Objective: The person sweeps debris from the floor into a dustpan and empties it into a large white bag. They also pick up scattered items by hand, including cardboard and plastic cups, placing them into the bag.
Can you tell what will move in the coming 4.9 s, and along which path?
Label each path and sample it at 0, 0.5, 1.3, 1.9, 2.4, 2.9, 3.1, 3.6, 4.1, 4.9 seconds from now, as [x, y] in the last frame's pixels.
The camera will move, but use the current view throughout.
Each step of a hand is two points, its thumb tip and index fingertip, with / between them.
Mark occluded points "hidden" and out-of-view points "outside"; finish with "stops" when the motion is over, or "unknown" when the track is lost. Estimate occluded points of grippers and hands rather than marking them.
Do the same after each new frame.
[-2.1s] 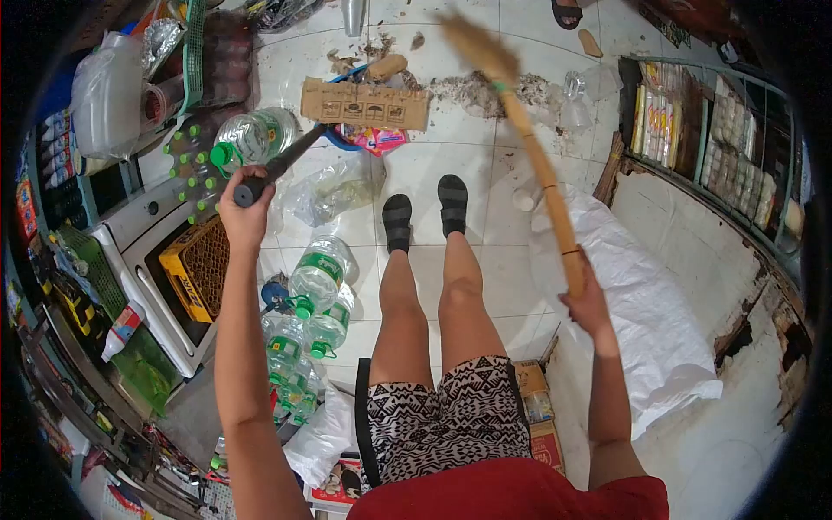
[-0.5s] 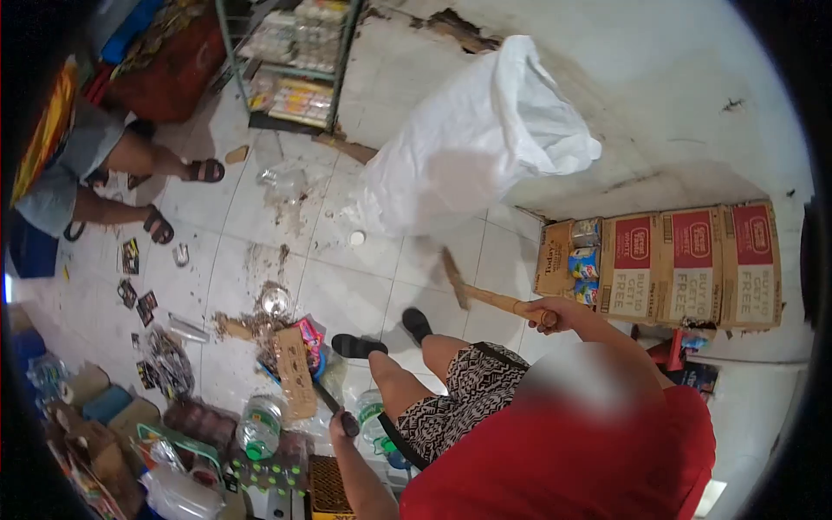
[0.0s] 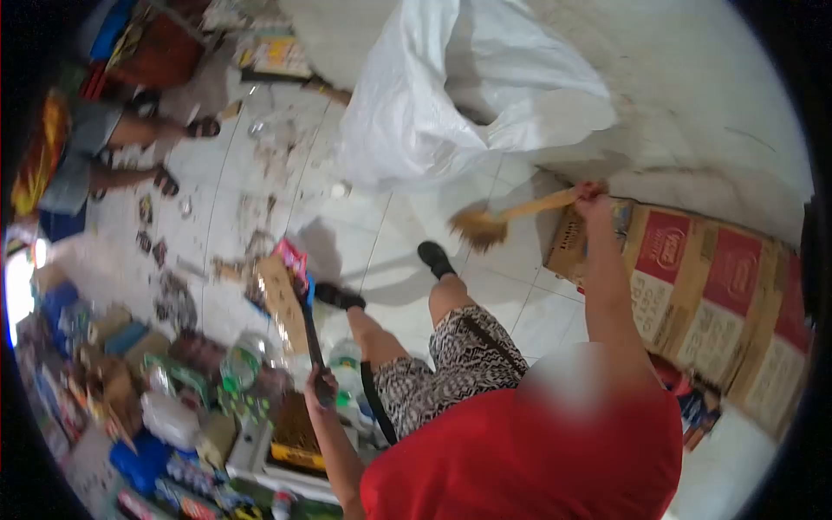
straw broom with wooden handle: [514, 213] [509, 230] stops
blue dustpan with long black handle: [299, 296] [356, 290] [399, 418] [658, 280] [674, 242] [708, 247] [693, 241] [678, 234] hidden [623, 292]
large white woven sack: [468, 91] [468, 91] [468, 91] [468, 91] [413, 77] [476, 61] [473, 106] [469, 124] [520, 100] [523, 110]
flat printed cardboard piece: [282, 302] [332, 290] [360, 330] [643, 225] [643, 208] [642, 222] [629, 214] [537, 218] [521, 141] [474, 151]
pink plastic wrapper: [293, 260] [351, 244] [333, 260] [658, 51] [645, 71] [619, 94] [615, 97] [540, 125] hidden hidden
left hand: [311, 363]/[321, 368] [368, 321]/[362, 317] outside [302, 339]/[246, 313] [380, 120]/[389, 80] [451, 190]/[459, 103] [452, 269]/[479, 178] [435, 272]/[432, 191] [393, 164]/[389, 111] [522, 154]/[530, 139]
right hand: [602, 184]/[591, 182] [477, 259]/[487, 224] [552, 362]/[567, 353] unknown

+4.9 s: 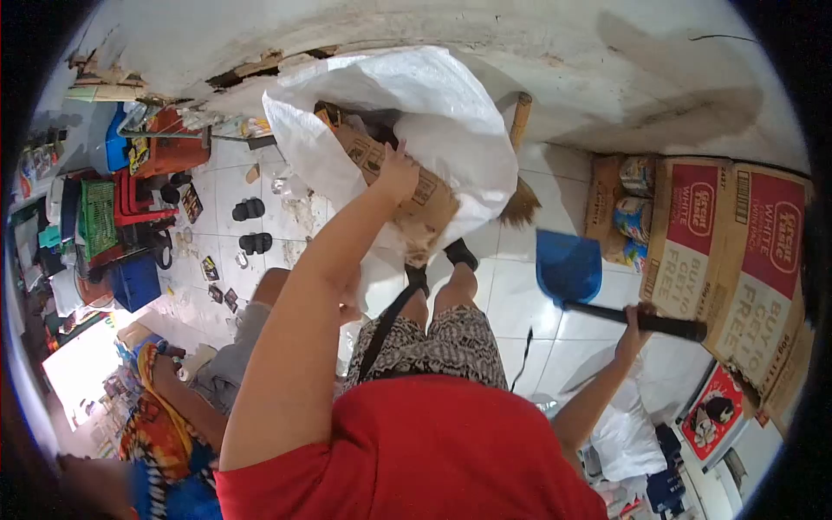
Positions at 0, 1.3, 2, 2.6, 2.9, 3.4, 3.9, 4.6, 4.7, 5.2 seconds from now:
straw broom with wooden handle: [519, 169] [519, 169] [519, 169] [519, 169] [519, 169] [519, 169] [519, 169] [519, 169] [519, 169] [466, 197]
blue dustpan with long black handle: [568, 276] [551, 243] [499, 243] [431, 224] [426, 212] [432, 231] [430, 202] [381, 268] [372, 271] [345, 291]
large white woven sack: [397, 143] [395, 141] [381, 133] [350, 136] [362, 107] [404, 122] [393, 145] stops
flat printed cardboard piece: [397, 182] [356, 118] stops
left hand: [408, 181]/[416, 163] [336, 182]/[341, 176] [273, 166]/[249, 152] [188, 162]/[187, 151] [144, 122]/[142, 100] [254, 190]/[220, 166] [400, 218]/[385, 204] [348, 334]/[339, 323] [345, 337]/[336, 328] [336, 351]/[328, 343]
right hand: [632, 305]/[643, 303] [576, 280]/[582, 283] [528, 223]/[538, 208] [450, 111]/[453, 102] [482, 49]/[488, 23] [473, 150]/[490, 116] [386, 239]/[385, 204] [507, 136]/[517, 122] [488, 120]/[497, 112] [504, 143]/[498, 143]

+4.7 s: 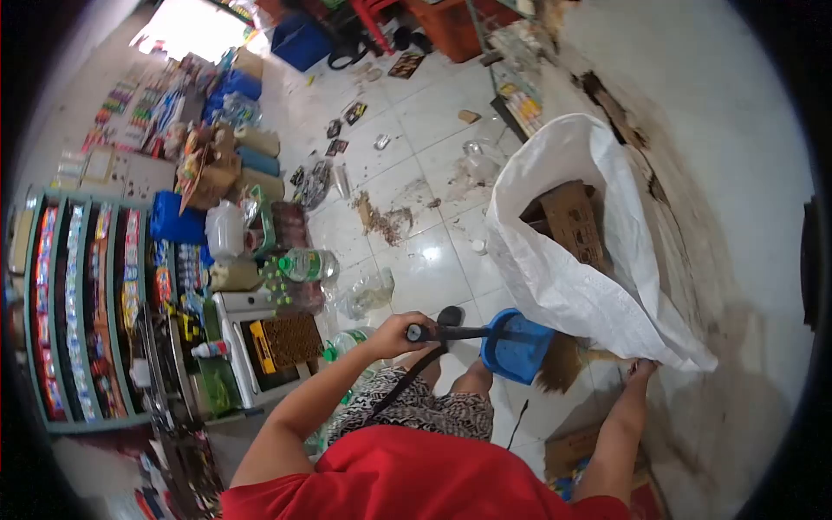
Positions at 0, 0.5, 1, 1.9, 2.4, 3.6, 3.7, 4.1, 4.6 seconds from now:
straw broom with wooden handle: [585, 356] [570, 350] [483, 353] [294, 318] [336, 264] [297, 253] [303, 253] [306, 204] [331, 130]
blue dustpan with long black handle: [511, 343] [473, 321] [341, 299] [218, 288] [237, 284] [222, 212] [218, 207] [214, 181] [241, 124]
crumpled clear plastic bag: [365, 292] [365, 292] [365, 292] [365, 292] [403, 231] [465, 200] stops
left hand: [425, 345]/[430, 332] [397, 336]/[401, 323] [330, 330]/[335, 321] [171, 330]/[176, 330] [191, 329]/[195, 329] [162, 269]/[169, 271] [161, 259]/[167, 262] [175, 225]/[173, 227] [194, 147]/[188, 148]
right hand: [648, 340]/[654, 341] [635, 365]/[631, 358] [503, 363]/[500, 363] [303, 324]/[309, 322] [358, 281]/[367, 271] [310, 274]/[317, 265] [311, 269]/[321, 267] [304, 227]/[320, 226] [321, 145]/[324, 148]

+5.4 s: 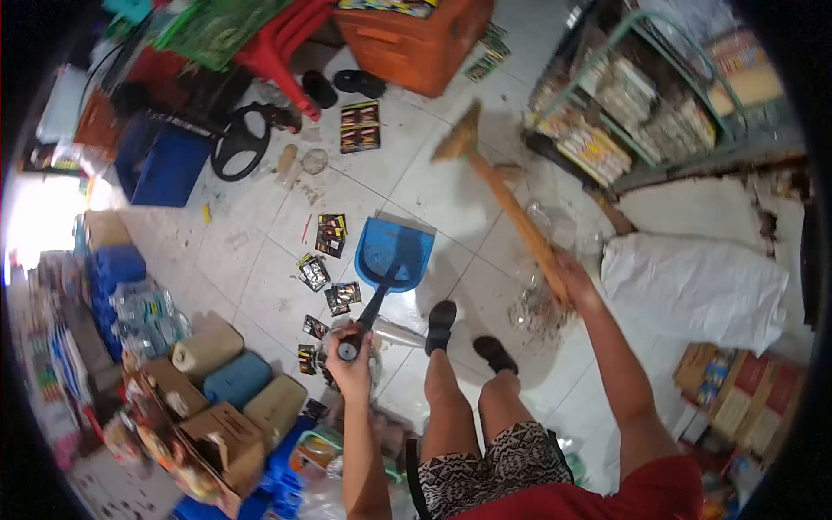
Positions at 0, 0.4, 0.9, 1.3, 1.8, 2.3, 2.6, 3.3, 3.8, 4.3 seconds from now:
straw broom with wooden handle: [498, 190] [537, 225] [569, 241] [581, 313] [610, 375] [631, 390] [604, 345] [590, 371] [544, 350] [580, 415]
blue dustpan with long black handle: [391, 260] [427, 241] [469, 255] [509, 267] [535, 275] [591, 276] [595, 295] [582, 303] [566, 311] [556, 324]
crumpled clear plastic bag: [559, 253] [559, 253] [559, 253] [559, 253] [559, 253] [559, 253] [559, 253] [552, 286] [510, 287] hidden
small brown cardboard scrap: [508, 172] [510, 205] [511, 257] [516, 282] [516, 282] [516, 282] [516, 282] [510, 294] [506, 301] hidden
crumpled foil cup: hidden hidden hidden [560, 274] [606, 291] [606, 291] [606, 291] [589, 290] [573, 299] hidden
left hand: [367, 336]/[355, 337] [370, 304]/[360, 296] [394, 264]/[382, 260] [443, 278]/[431, 269] [485, 248]/[478, 242] [564, 244]/[563, 236] [568, 280]/[570, 274] [543, 294]/[547, 288] [526, 305]/[528, 299] [516, 312]/[511, 303]
right hand: [551, 263]/[550, 249] [550, 287]/[544, 285] [572, 315]/[570, 306] [581, 388]/[574, 379] [577, 478]/[579, 469] [617, 410]/[616, 408] [571, 393]/[586, 382] [559, 480]/[575, 458] [502, 400]/[525, 390] [540, 499]/[549, 476]

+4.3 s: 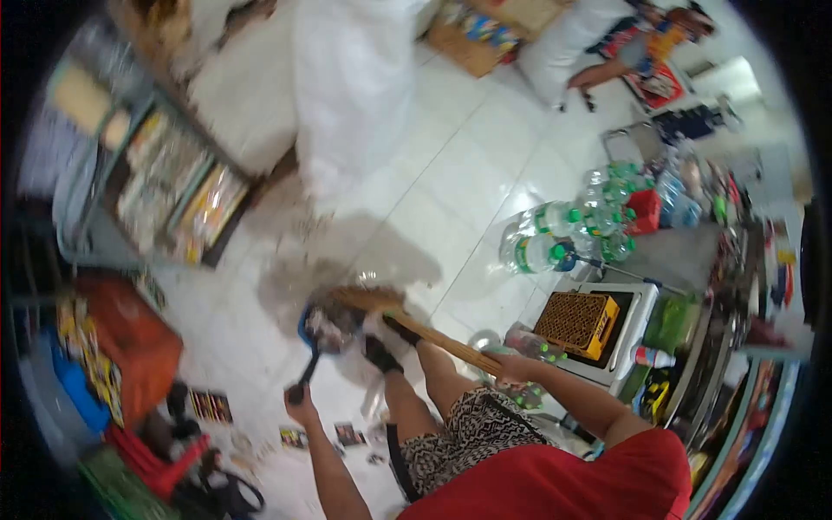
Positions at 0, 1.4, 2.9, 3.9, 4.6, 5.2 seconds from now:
straw broom with wooden handle: [413, 325] [324, 212] [290, 214] stops
blue dustpan with long black handle: [325, 330] [245, 414] [390, 180] outside outside [466, 31]
large white woven sack: [354, 84] [354, 84] [354, 84] [343, 25] outside [431, 18]
crumpled foil cup: hidden hidden [374, 203] outside [408, 13] hidden
left hand: [304, 384]/[297, 386] outside unknown
right hand: [497, 388]/[485, 357] [338, 138]/[336, 149] [509, 114]/[507, 51] unknown

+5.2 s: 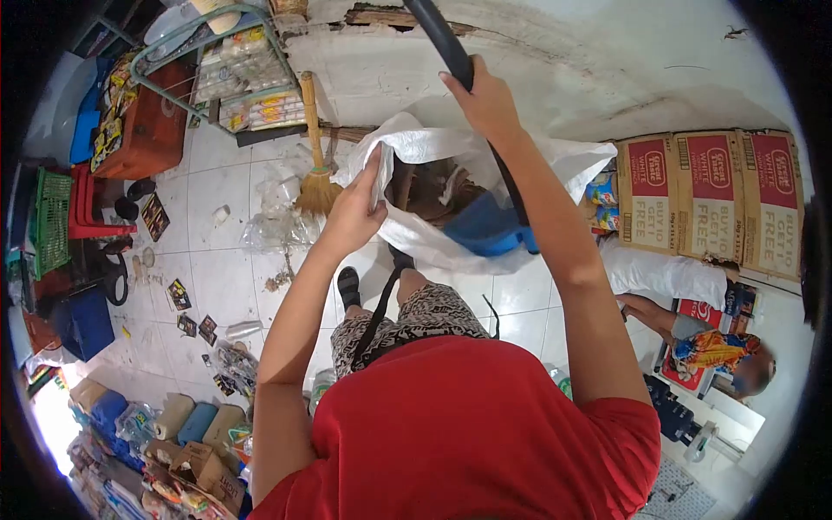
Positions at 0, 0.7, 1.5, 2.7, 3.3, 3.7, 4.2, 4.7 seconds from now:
blue dustpan with long black handle: [494, 227] [501, 235] [497, 193] [505, 258] [475, 259] stops
large white woven sack: [462, 195] [461, 166] [461, 144] [487, 160] [487, 159] [481, 137] [532, 82] [517, 120]
left hand: [380, 205]/[378, 145] [388, 153]/[386, 114] [452, 150]/[460, 149] [391, 106]/[387, 79] [369, 105]/[381, 73] [351, 89]/[350, 68] outside [428, 79]/[424, 61]
right hand: [445, 78]/[468, 75] [562, 60]/[572, 72] [633, 93]/[639, 99] [545, 280]/[549, 284] [526, 259]/[524, 282] [570, 152]/[571, 165] [676, 75]/[672, 77] [623, 102]/[624, 108]

